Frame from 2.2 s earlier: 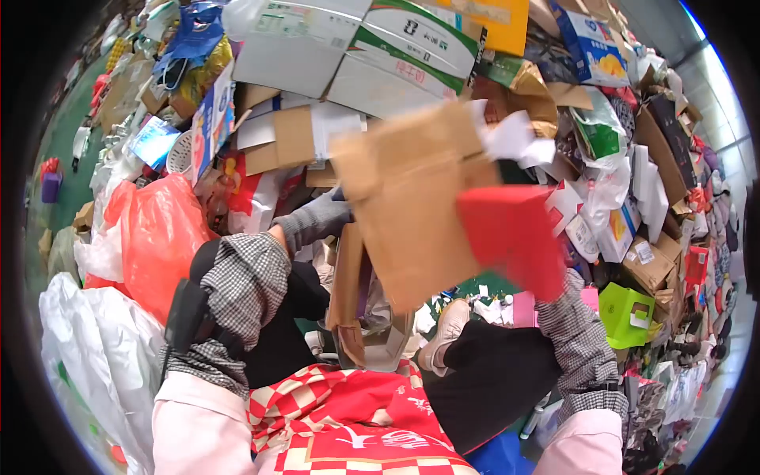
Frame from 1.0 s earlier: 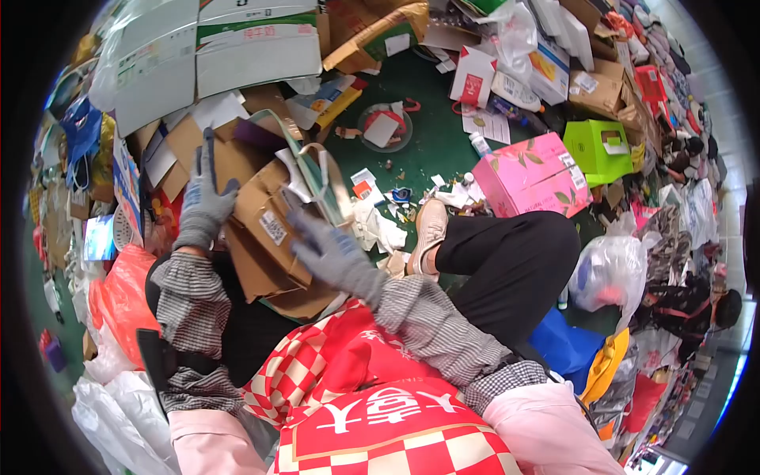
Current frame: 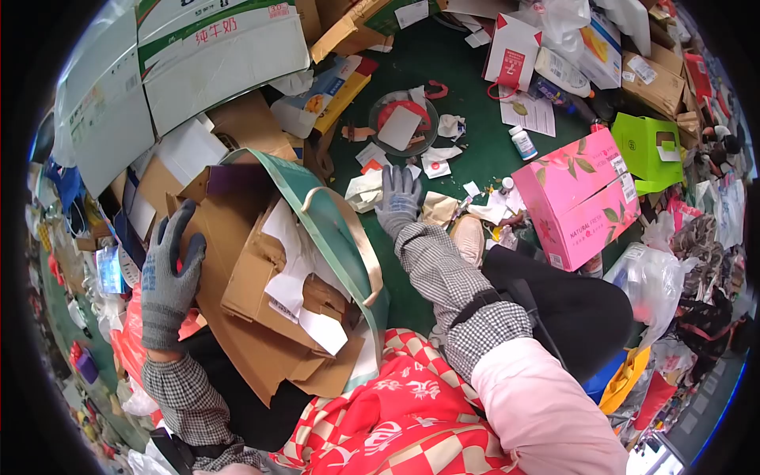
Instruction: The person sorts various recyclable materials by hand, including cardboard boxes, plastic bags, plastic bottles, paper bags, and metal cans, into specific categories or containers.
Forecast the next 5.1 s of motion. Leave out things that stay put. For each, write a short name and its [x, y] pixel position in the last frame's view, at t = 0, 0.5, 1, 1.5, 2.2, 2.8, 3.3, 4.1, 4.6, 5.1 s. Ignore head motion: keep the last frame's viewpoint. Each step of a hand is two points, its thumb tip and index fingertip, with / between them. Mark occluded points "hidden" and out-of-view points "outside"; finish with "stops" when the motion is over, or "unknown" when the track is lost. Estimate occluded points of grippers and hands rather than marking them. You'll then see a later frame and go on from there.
green paper gift bag with purple edge: [303, 261] [299, 261] [305, 263] [312, 264] [310, 259] [303, 256] [303, 283] [324, 259] stops
bunch of crumpled white paper: [368, 190] [365, 154] [442, 193] [472, 187] [476, 161] [390, 137] [208, 198] [273, 179] stops
flattened white and green milk carton: [154, 81] [154, 81] [154, 81] [154, 81] [154, 81] [154, 81] [154, 81] [154, 81] [154, 81] [134, 84]
left hand: [194, 243]/[187, 205] [201, 234]/[198, 191] [206, 230]/[201, 188] [208, 227]/[205, 185] [210, 224]/[209, 181] [215, 217]/[211, 169] [193, 237]/[178, 183] [151, 251]/[130, 206] [112, 209]/[102, 173] [117, 182]/[137, 153]
right hand: [378, 203]/[388, 168] [361, 184]/[376, 160] [415, 209]/[451, 199] [455, 201]/[474, 197] [461, 178]/[481, 178] [392, 159]/[404, 142] [234, 238]/[251, 175] [233, 292]/[220, 241] [273, 51]/[306, 47] [243, 61]/[247, 62]

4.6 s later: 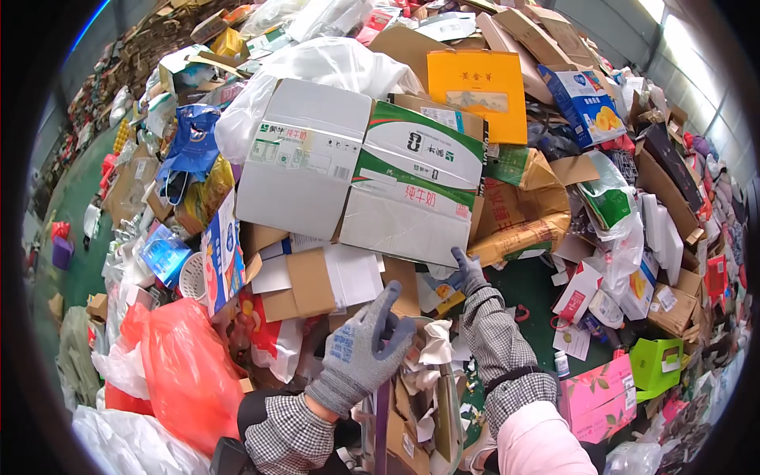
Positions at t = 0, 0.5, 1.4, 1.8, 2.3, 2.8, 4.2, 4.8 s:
flattened white box with blue stripe and brown flap: [315, 279] [315, 279] [315, 279] [315, 279] [315, 279] [315, 279] [473, 280] hidden
left hand: [408, 327]/[393, 286] [430, 318]/[420, 296] [546, 463]/[576, 433] outside outside/[600, 460] [342, 397]/[360, 349] [350, 406]/[380, 376] outside
right hand: [453, 246]/[466, 251] [462, 262]/[453, 256] unknown

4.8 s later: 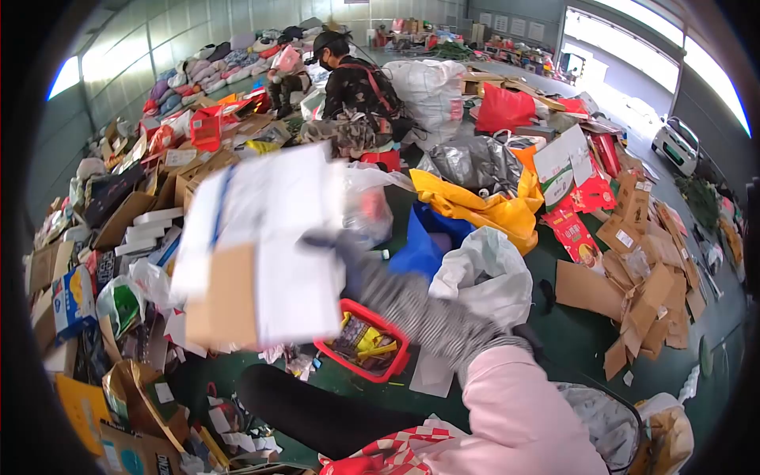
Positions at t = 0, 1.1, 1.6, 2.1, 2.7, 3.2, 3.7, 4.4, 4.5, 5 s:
flattened brown box with white shipping label: hidden hidden hidden outside outside hidden [126, 452] [150, 458] [152, 456] [157, 466]
flattened brown box with black oval logo: hidden outside outside [177, 425] [200, 433] [155, 392] [166, 398] [156, 445] [160, 448] [175, 459]
left hand: [200, 436]/[202, 423] outside unknown
right hand: [306, 237]/[301, 233] [159, 440]/[159, 435] [162, 452]/[164, 445] [148, 458]/[157, 471] [171, 456]/[171, 457] [162, 417]/[161, 419] [149, 430]/[147, 435] [154, 421]/[157, 412] [156, 417]/[160, 409] [158, 427]/[164, 420]

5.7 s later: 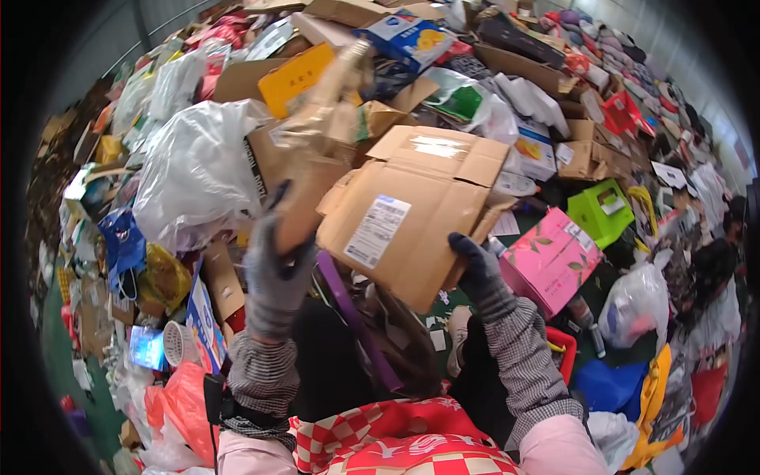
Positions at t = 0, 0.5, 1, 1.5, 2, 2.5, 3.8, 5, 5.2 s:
flattened brown box with white shipping label: [410, 214] [509, 267] [627, 369] hidden hidden hidden hidden hidden hidden
flattened brown box with black oval logo: [469, 243] [522, 303] [599, 386] hidden hidden hidden hidden hidden hidden
crumpled taped brown cardboard: [318, 142] [526, 267] [652, 382] hidden hidden hidden hidden hidden hidden
brown POIZON box: [271, 160] [271, 160] [271, 160] [271, 160] [271, 160] [300, 168] [361, 209] [576, 266] [596, 330]
left hand: [306, 248]/[289, 219] [504, 345]/[526, 304] [572, 370]/[595, 346] [507, 312]/[518, 278] [369, 261]/[365, 243] [279, 206]/[260, 213] [403, 260]/[401, 260] [434, 313]/[443, 284] [476, 296]/[480, 276]
right hand: [454, 241]/[456, 226] [563, 311]/[553, 293] [620, 409]/[617, 390] unknown

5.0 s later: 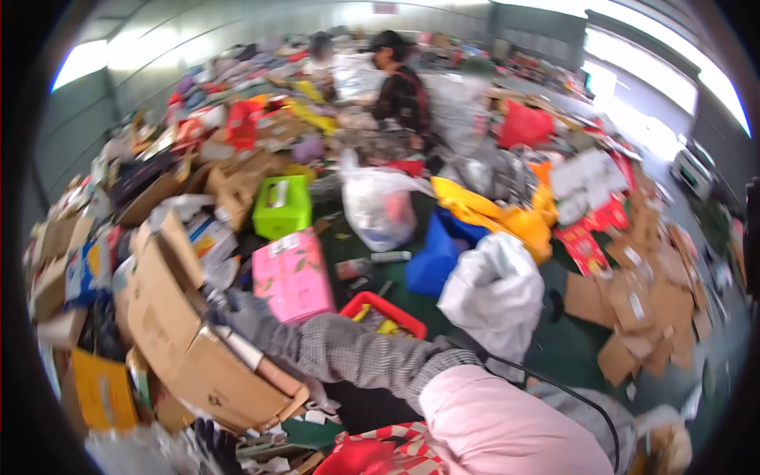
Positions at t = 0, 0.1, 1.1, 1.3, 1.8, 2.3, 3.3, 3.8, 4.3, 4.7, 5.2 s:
brown POIZON box: [202, 332] [256, 341] hidden hidden hidden hidden hidden hidden hidden hidden hidden
crushed orange-brown and green carton: [143, 381] [143, 381] [143, 381] [143, 381] [161, 385] [154, 359] [205, 424] [199, 408] [200, 398] [197, 404] [204, 404]
left hand: [220, 439]/[204, 422] [213, 408]/[209, 394] [140, 461]/[138, 450] [142, 464]/[141, 456] [142, 460]/[141, 457] [142, 456]/[141, 451] [223, 421]/[210, 423] [241, 420]/[224, 414] [264, 420]/[241, 416] [253, 426]/[235, 429] [259, 424]/[240, 428]
right hand: [216, 314]/[224, 307] [257, 299]/[264, 299] [325, 235]/[313, 232] [211, 301]/[206, 300] [187, 394]/[194, 384] [134, 312]/[128, 305] [217, 430]/[209, 412] [209, 403]/[205, 385] [203, 405]/[188, 383] [202, 413]/[182, 395] [200, 413]/[185, 394]

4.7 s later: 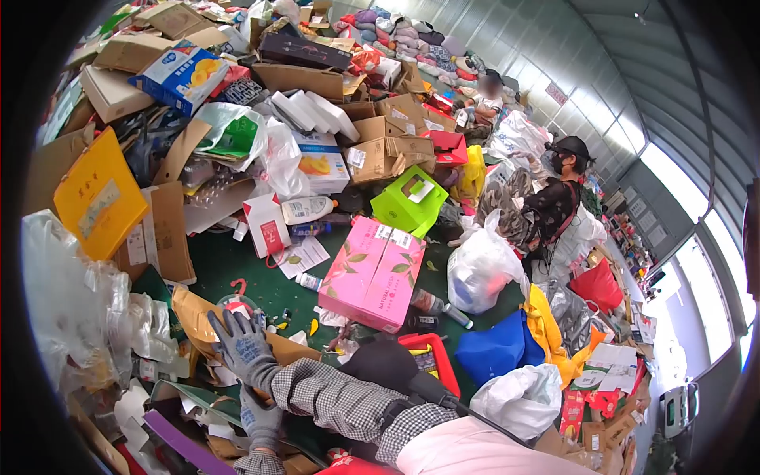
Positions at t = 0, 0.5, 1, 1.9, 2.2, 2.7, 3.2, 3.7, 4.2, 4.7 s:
left hand: [275, 398]/[244, 381] [280, 396]/[244, 379] [298, 411]/[262, 382] [229, 382]/[204, 377] [212, 311]/[192, 291] [209, 303]/[195, 286] [209, 303]/[197, 285] unknown
right hand: [224, 347]/[215, 311] [222, 345]/[220, 312] [231, 354]/[234, 317] [213, 335]/[216, 305] [219, 342]/[221, 309] [222, 338]/[224, 306] [227, 323]/[222, 303] stops

